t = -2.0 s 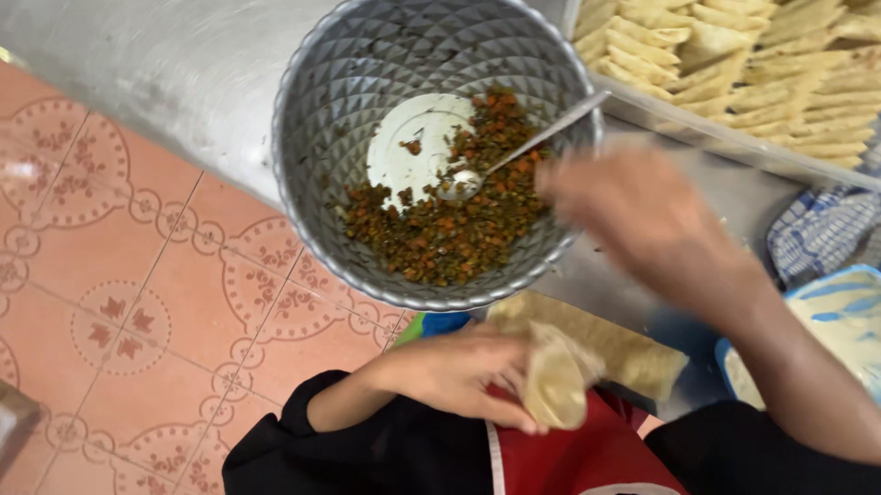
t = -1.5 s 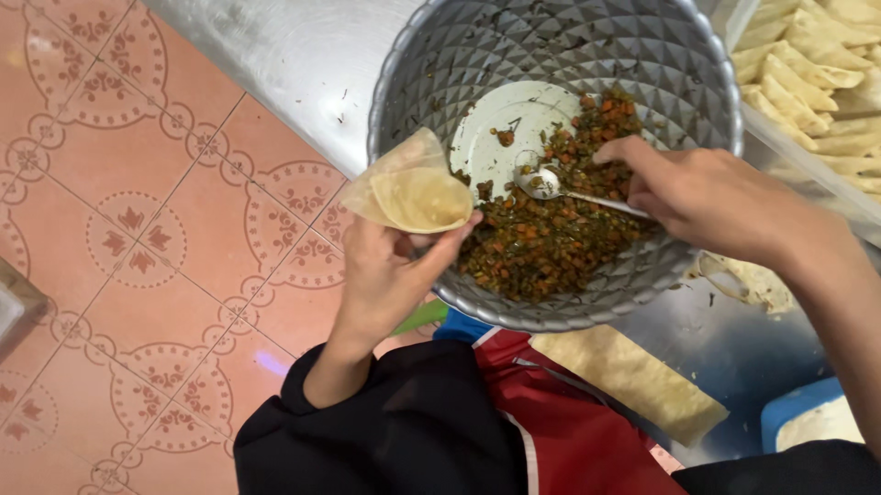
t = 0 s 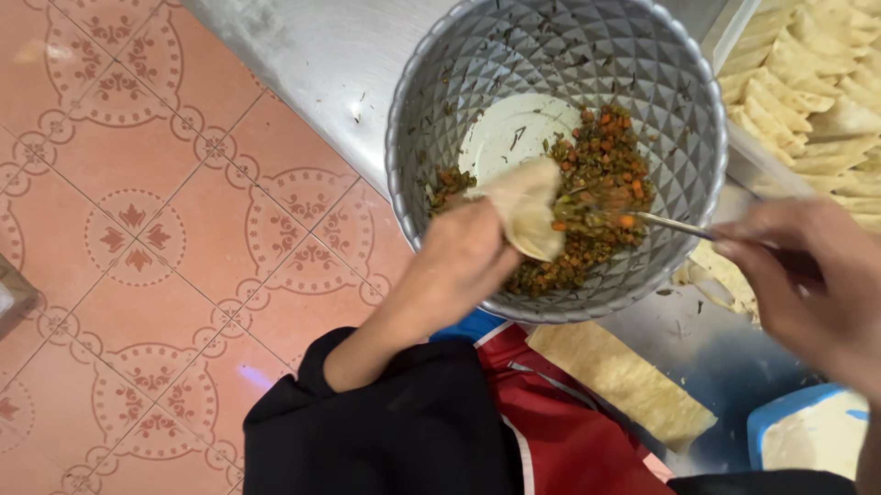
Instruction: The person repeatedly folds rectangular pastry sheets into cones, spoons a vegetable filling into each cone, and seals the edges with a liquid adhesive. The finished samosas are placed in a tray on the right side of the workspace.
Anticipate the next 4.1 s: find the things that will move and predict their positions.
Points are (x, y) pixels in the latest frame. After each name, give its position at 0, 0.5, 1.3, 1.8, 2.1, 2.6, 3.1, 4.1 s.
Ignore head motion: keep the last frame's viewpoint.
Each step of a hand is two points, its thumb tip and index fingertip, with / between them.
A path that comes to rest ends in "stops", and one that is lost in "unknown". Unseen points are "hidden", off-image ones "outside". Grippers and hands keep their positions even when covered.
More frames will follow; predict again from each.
metal spoon: (674, 226) (753, 220) (637, 199) stops
pastry sheet wrapper: (524, 209) (588, 228) (736, 349) (810, 409) (819, 434) (786, 424) (745, 400) (804, 473)
left hand: (527, 239)/(529, 188) (579, 266)/(588, 212) (712, 398)/(772, 366) (800, 448)/(800, 400) (788, 457)/(819, 448) outside/(834, 447) (743, 418)/(765, 410) (806, 484)/(819, 458)
right hand: (724, 249)/(733, 234) (776, 296)/(778, 286) (722, 390)/(731, 341) (793, 426)/(827, 417) (818, 445)/(866, 428) (790, 458)/(847, 437) (734, 432)/(827, 436) (767, 484)/outside

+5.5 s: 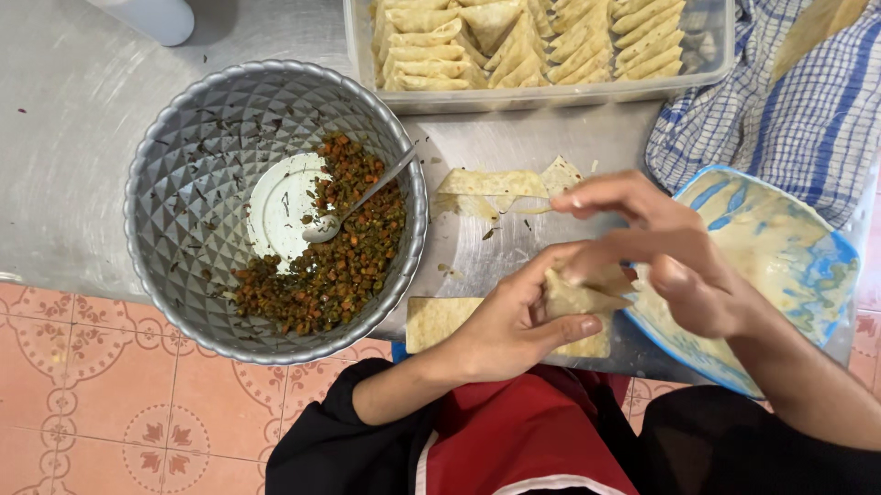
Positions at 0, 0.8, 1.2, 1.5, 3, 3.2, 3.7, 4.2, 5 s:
pastry sheet wrapper: (585, 292) (586, 296) (574, 302) (556, 146) hidden hidden hidden hidden hidden
pastry sheet wrapper: hidden hidden hidden hidden (498, 332) (499, 326) (496, 318) (491, 316) (518, 325)
left hand: (596, 326)/(604, 255) (584, 322)/(595, 276) (546, 301)/(555, 277) (509, 267)/(513, 259) (556, 376)/(561, 302) (549, 370)/(565, 306) (571, 374)/(564, 326) (576, 358)/(560, 336) (505, 331)/(502, 333)
right hand: (676, 263)/(594, 276) (615, 318)/(662, 275) (601, 318)/(635, 242) (586, 151)/(608, 96) (616, 358)/(596, 326) (607, 358)/(604, 325) (591, 355)/(610, 350) (594, 357)/(618, 346) (590, 341)/(611, 338)

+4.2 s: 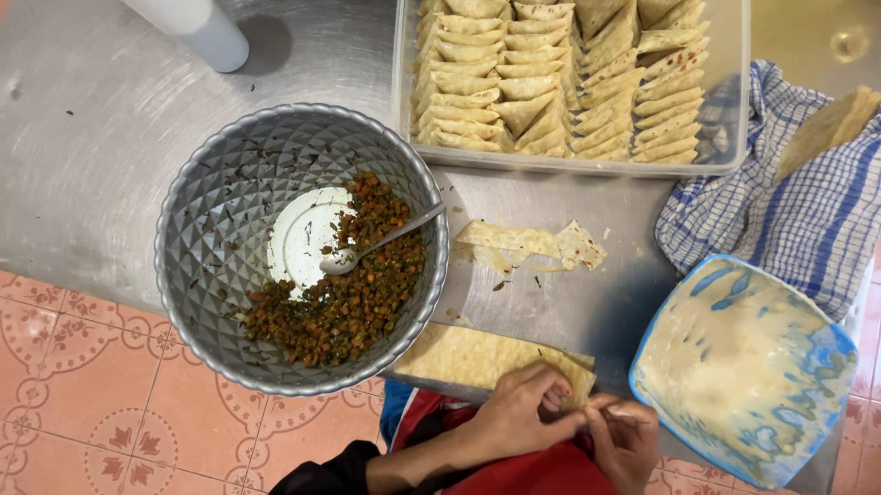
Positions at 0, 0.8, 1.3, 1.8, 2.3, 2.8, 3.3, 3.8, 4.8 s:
pastry sheet wrapper: (496, 363) (521, 375) (517, 362) (517, 361) (520, 367) (502, 364) (365, 437) (382, 472) (572, 364)
stack of rectangular pastry sheets: (496, 364) (511, 371) (518, 359) (518, 359) (522, 362) (524, 363) (534, 370) (530, 363) (537, 356)
left hand: (578, 418)/(565, 394) (510, 382)/(506, 383) (569, 423)/(573, 405) (540, 399)/(536, 376) (469, 367)/(473, 356) (512, 398)/(508, 384) (276, 479)/(276, 476) outside/(422, 479) (554, 351)/(564, 325)
right hand: (592, 416)/(617, 408) (590, 399)/(611, 398) (585, 402)/(612, 368) (558, 399)/(578, 373) (582, 383)/(595, 375) (532, 360)/(552, 334) (494, 363)/(539, 329) (503, 352)/(540, 315) (610, 376)/(689, 359)

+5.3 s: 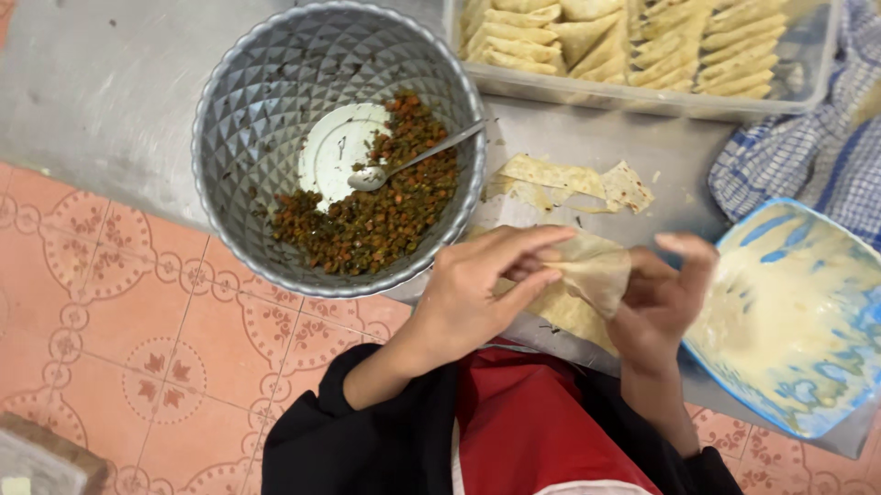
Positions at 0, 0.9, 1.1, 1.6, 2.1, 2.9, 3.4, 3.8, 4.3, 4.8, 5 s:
metal spoon: (416, 159) (416, 159) (413, 154) (414, 162) (467, 132) (504, 118) (416, 164) stops
pastry sheet wrapper: (589, 271) (462, 314) (343, 243) (266, 194) (304, 183) (343, 181) (394, 200) (399, 153) (414, 130) (367, 175) (372, 149)
left hand: (558, 284)/(573, 233) (463, 358)/(481, 317) (376, 281)/(372, 250) (318, 212)/(297, 191) (339, 209)/(327, 183) (360, 223)/(351, 193) (410, 241)/(381, 183) (398, 214)/(384, 181) (396, 192)/(383, 165) (396, 220)/(383, 194) (409, 202)/(380, 174)
right hand: (593, 288)/(660, 240) (436, 179)/(416, 154) (425, 129)/(391, 115) (427, 137)/(404, 139) (480, 125)/(481, 101) (496, 146)/(517, 112) (420, 230)/(406, 190) (432, 194)/(427, 150) (419, 149)/(426, 111) (433, 175)/(433, 108) (430, 188)/(459, 86)

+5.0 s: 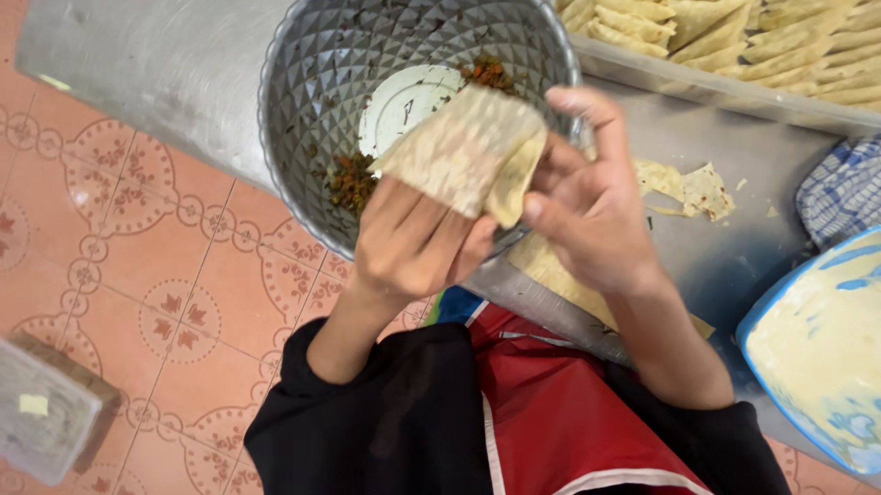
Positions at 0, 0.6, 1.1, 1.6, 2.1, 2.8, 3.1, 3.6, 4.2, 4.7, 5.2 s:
pastry sheet wrapper: (465, 155) (545, 251) (657, 222) (722, 306) (750, 285) (763, 321) (753, 310) (719, 317) (729, 342) (712, 326) (674, 286)
left hand: (496, 214)/(470, 182) (511, 256)/(519, 238) (622, 248)/(612, 231) (712, 342)/(749, 290) (748, 336)/(756, 272) (766, 357)/(781, 287) (751, 354)/(766, 271) (741, 354)/(753, 284) (711, 343)/(723, 312) (715, 344)/(737, 332) (696, 306)/(710, 278)
right hand: (523, 204)/(565, 99) (585, 226)/(620, 135) (643, 257)/(723, 215) (785, 372)/(819, 349) outside (734, 395)/(738, 349) (763, 391)/(757, 337) (738, 361)/(823, 335) (749, 367)/(860, 330) (751, 337)/(794, 280) (704, 317)/(749, 280)

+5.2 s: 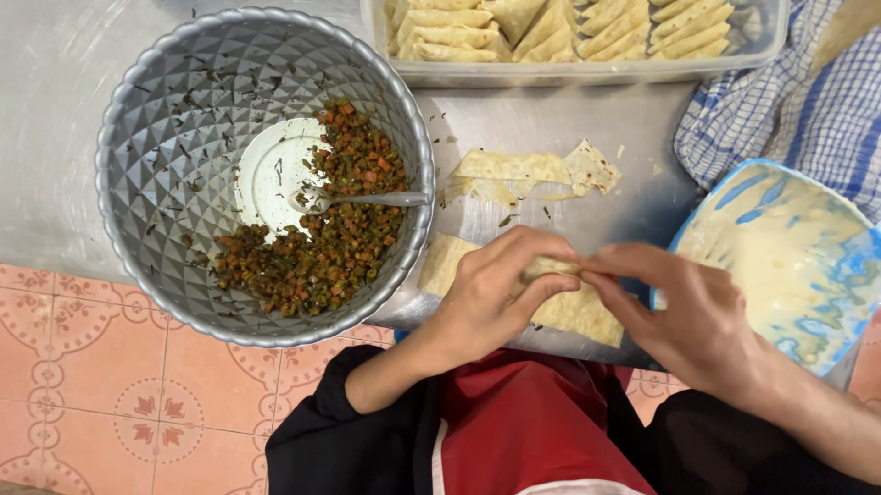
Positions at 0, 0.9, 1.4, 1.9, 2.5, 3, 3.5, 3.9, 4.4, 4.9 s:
pastry sheet wrapper: (553, 268) outside outside outside outside hidden hidden hidden hidden hidden
pastry sheet wrapper: hidden (532, 287) (532, 287) (532, 287) (532, 287) (534, 285) (573, 312) (630, 242) (605, 241) (540, 278)
left hand: (578, 283)/(580, 253) (478, 303)/(474, 292) (477, 301)/(471, 288) (476, 299)/(470, 288) (472, 286)/(434, 248) (467, 293)/(466, 278) (553, 308)/(565, 297) (593, 281)/(608, 234) (528, 278)/(542, 250) (491, 330)/(498, 304)
right hand: (594, 288)/(616, 247) (552, 28)/outside (527, 29)/outside outside (565, 2)/outside (563, 315)/(584, 283) (585, 327)/(662, 266) (623, 275)/(694, 248) (622, 253)/(618, 243) (558, 289)/(583, 221)

